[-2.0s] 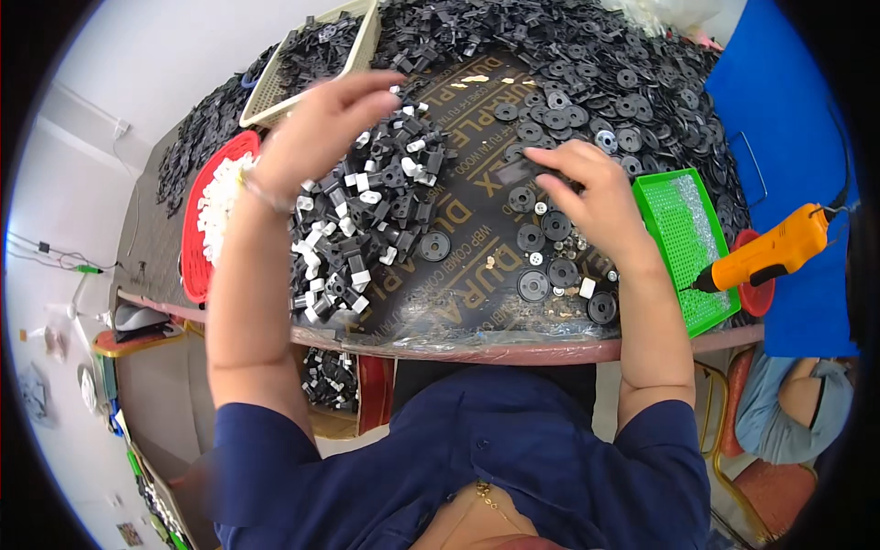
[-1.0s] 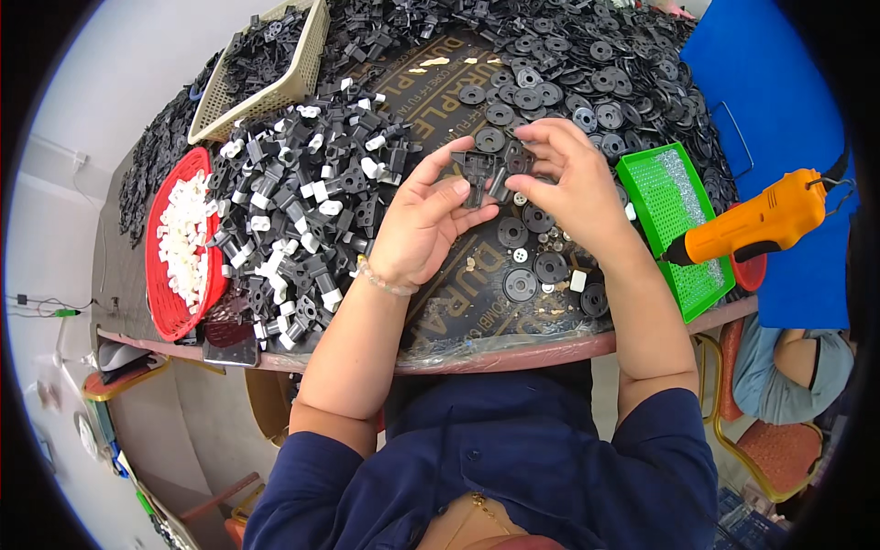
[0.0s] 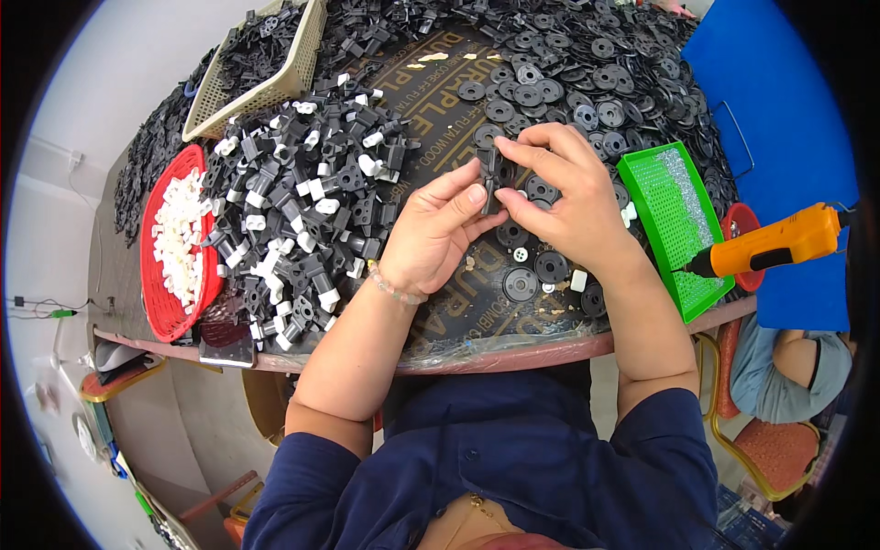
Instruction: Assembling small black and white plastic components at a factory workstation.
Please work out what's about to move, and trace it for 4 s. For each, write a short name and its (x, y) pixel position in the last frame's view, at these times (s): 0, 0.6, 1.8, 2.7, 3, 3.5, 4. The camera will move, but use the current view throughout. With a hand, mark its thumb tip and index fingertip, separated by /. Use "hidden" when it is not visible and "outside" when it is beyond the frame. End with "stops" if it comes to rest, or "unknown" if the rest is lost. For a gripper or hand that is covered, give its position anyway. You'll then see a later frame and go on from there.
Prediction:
black plastic housing half: (487, 176) (496, 182) (445, 163) (482, 175) (344, 146) hidden hidden
black plastic housing half: (496, 173) (503, 181) (448, 163) (486, 173) (347, 145) hidden hidden
white plastic cap: (579, 280) (579, 280) (522, 179) (494, 216) (343, 182) hidden hidden
left hand: (476, 188)/(485, 164) (491, 204)/(487, 179) (455, 175)/(446, 149) (485, 193)/(484, 145) (427, 157)/(467, 149) (426, 170)/(449, 160) (431, 183)/(454, 171)
right hand: (511, 195)/(503, 145) (517, 176)/(511, 166) (518, 191)/(526, 171) (488, 239)/(475, 151) (353, 202)/(347, 110) (381, 52)/(385, 53) (362, 72)/(356, 54)

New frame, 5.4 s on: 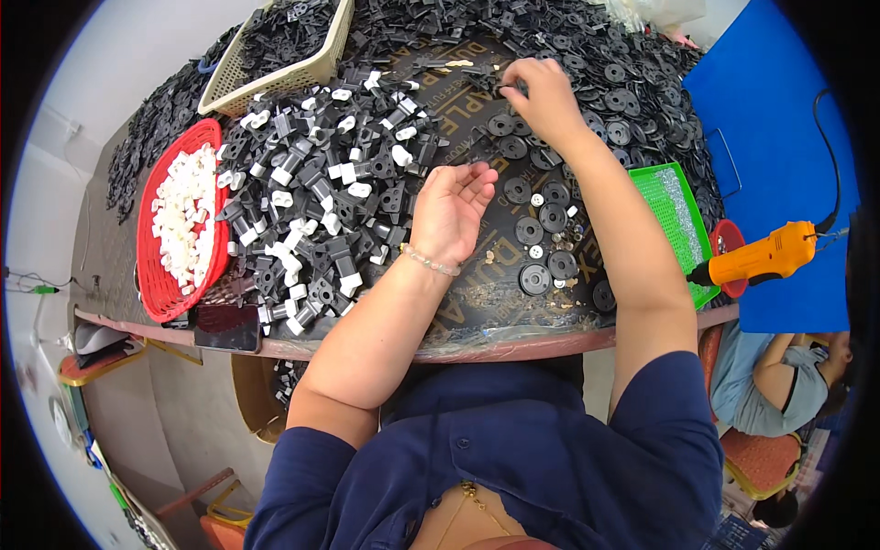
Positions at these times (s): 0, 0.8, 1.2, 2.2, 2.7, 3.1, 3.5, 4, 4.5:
black plastic housing half: (512, 88) (505, 173) (506, 177) (524, 185) (500, 162) (473, 162) (489, 172) (513, 171) (295, 155)
black plastic housing half: hidden (536, 159) (520, 178) (529, 184) (503, 162) (476, 162) (492, 173) (516, 171) (298, 155)
white plastic cap: hidden hidden hidden hidden hidden (601, 228) (542, 194) (533, 215) (302, 177)
left hand: (462, 166)/(466, 166) (500, 174)/(511, 156) (504, 176)/(508, 151) (524, 208)/(523, 187) (509, 193)/(503, 182) (484, 169)/(471, 149) (504, 182)/(485, 141) (523, 196)/(496, 145) (441, 162)/(477, 156)
right hand: (509, 97)/(508, 87) (547, 185)/(557, 180) (519, 216)/(527, 174) (536, 189)/(531, 171) (570, 190)/(573, 181) (605, 236)/(610, 222) (545, 200)/(541, 183) (529, 219)/(528, 165) (300, 188)/(286, 116)

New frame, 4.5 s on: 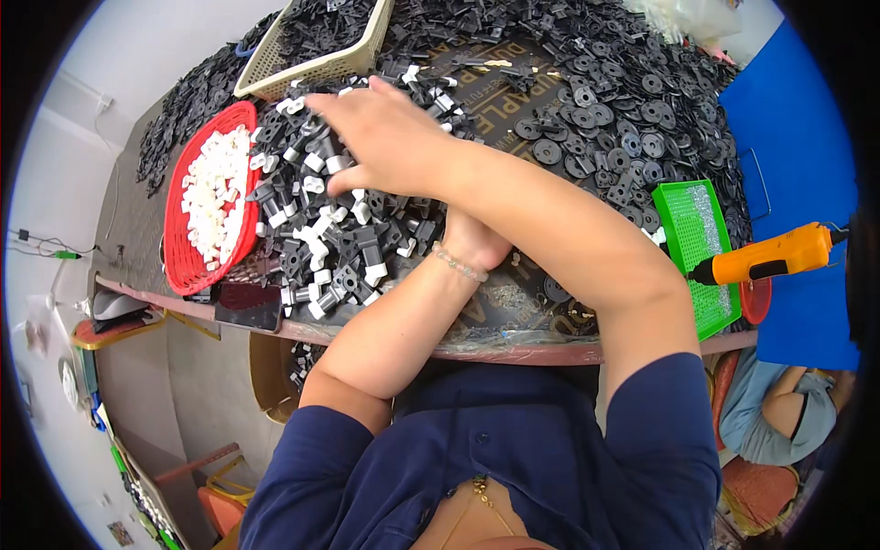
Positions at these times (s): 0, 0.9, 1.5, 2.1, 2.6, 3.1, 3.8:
black plastic housing half: hidden (527, 177) (532, 181) (537, 180) (539, 175) (538, 180) (556, 188)
black plastic housing half: hidden hidden hidden (614, 173) (573, 173) (549, 182) (561, 187)
left hand: (476, 162)/(512, 158) (513, 168)/(530, 155) (528, 182)/(531, 154) (533, 183)/(532, 151) (533, 181)/(533, 152) (530, 181)/(535, 162) (552, 209)/(552, 193)
right hand: (334, 176)/(325, 105) (594, 201)/(587, 178) (642, 228)/(643, 214) (615, 182)/(616, 170) (567, 172)/(572, 145) (559, 186)/(558, 156) (576, 200)/(571, 182)

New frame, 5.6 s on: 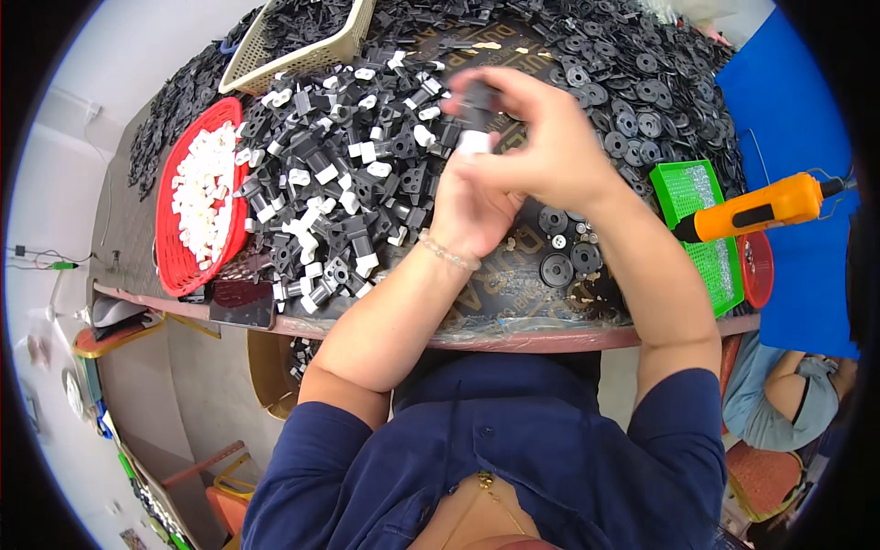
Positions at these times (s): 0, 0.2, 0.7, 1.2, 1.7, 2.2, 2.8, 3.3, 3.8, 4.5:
black plastic housing half: (476, 107) (307, 99) hidden hidden hidden hidden hidden hidden hidden hidden
black plastic housing half: (480, 107) (310, 99) hidden hidden hidden hidden hidden hidden hidden hidden
white plastic cap: (473, 142) (313, 124) hidden hidden hidden hidden hidden hidden hidden hidden
black plastic housing half: hidden hidden (532, 92) (528, 161) (512, 151) (540, 160) (523, 152) (549, 165) (529, 143) (488, 128)
black plastic housing half: hidden (598, 167) (598, 167) (598, 167) (593, 166) (543, 158) (532, 154) (551, 164) (528, 144) (489, 128)
white plastic cap: hidden hidden hidden (627, 239) (627, 239) (627, 239) (627, 239) (627, 239) (595, 208) (529, 154)
left hand: (477, 129)/(509, 122) (461, 141)/(494, 139) (484, 138)/(498, 131) (537, 168)/(521, 117) (508, 149)/(508, 132) (538, 179)/(540, 139) (512, 154)/(513, 138) (544, 186)/(548, 161) (530, 173)/(529, 155) (509, 147)/(479, 106)
right hand: (467, 161)/(462, 83) (310, 142)/(310, 66) (540, 107)/(529, 92) (611, 146)/(603, 138) (601, 182)/(605, 146) (554, 153)/(547, 130) (550, 187)/(547, 129) (573, 159)/(566, 143) (616, 229)/(624, 214) (529, 154)/(523, 143)

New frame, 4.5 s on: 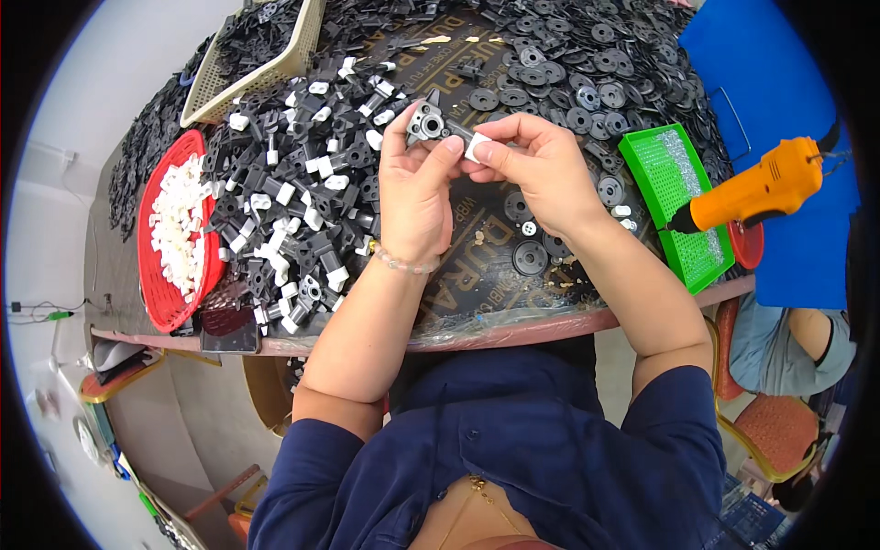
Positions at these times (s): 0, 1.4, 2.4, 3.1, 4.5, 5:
black plastic housing half: hidden (473, 71) (492, 132) (496, 138) (510, 159) (482, 133)
black plastic housing half: hidden hidden (571, 137) (534, 130) (517, 155) (484, 134)
left hand: (457, 142)/(424, 105) (379, 137)/(403, 117) (463, 146)/(469, 131) (478, 158)/(484, 142) (504, 181)/(499, 154) (479, 162)/(478, 149)
right hand: (479, 146)/(472, 135) (480, 83)/(475, 62) (601, 145)/(593, 135) (526, 151)/(527, 105) (532, 160)/(526, 144) (608, 199)/(605, 178)

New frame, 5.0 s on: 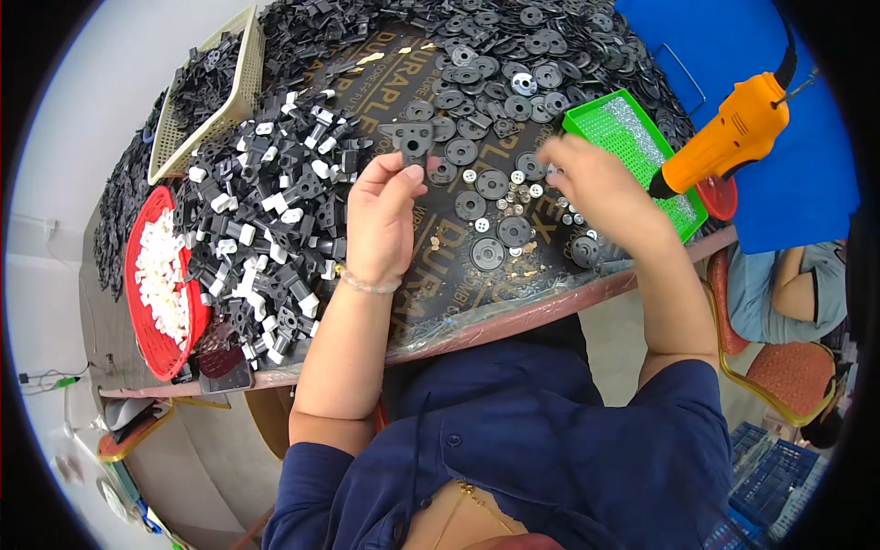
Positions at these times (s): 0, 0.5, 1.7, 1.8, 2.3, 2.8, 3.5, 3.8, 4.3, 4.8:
black plastic housing half: (414, 142) (407, 164) (328, 114) (260, 138) hidden hidden hidden hidden hidden hidden
black plastic housing half: (417, 142) (409, 164) (330, 113) (263, 138) hidden hidden hidden hidden hidden hidden
white plastic cap: hidden (511, 172) (340, 144) (267, 168) hidden hidden hidden hidden hidden hidden
black plastic housing half: hidden hidden hidden hidden hidden (368, 140) (404, 157) (421, 153) (429, 153) (445, 160)
black plastic housing half: hidden hidden hidden hidden hidden hidden (475, 116) (435, 138) (436, 147) (451, 155)
left hand: (416, 170)/(413, 157) (413, 169)/(395, 137) (365, 153)/(409, 139) (373, 156)/(409, 147) (370, 164)/(400, 154) (376, 154)/(376, 146) (408, 161)/(397, 136) (420, 162)/(415, 134) (427, 166)/(436, 139) (442, 179)/(440, 164)
right hand: (557, 179)/(550, 158) (514, 186)/(510, 169) (328, 183)/(322, 99) (268, 195)/(267, 120) (319, 63)/(302, 41) (390, 121)/(391, 125) (488, 129)/(469, 95) (447, 152)/(428, 116) (443, 154)/(438, 122) (465, 146)/(465, 141)

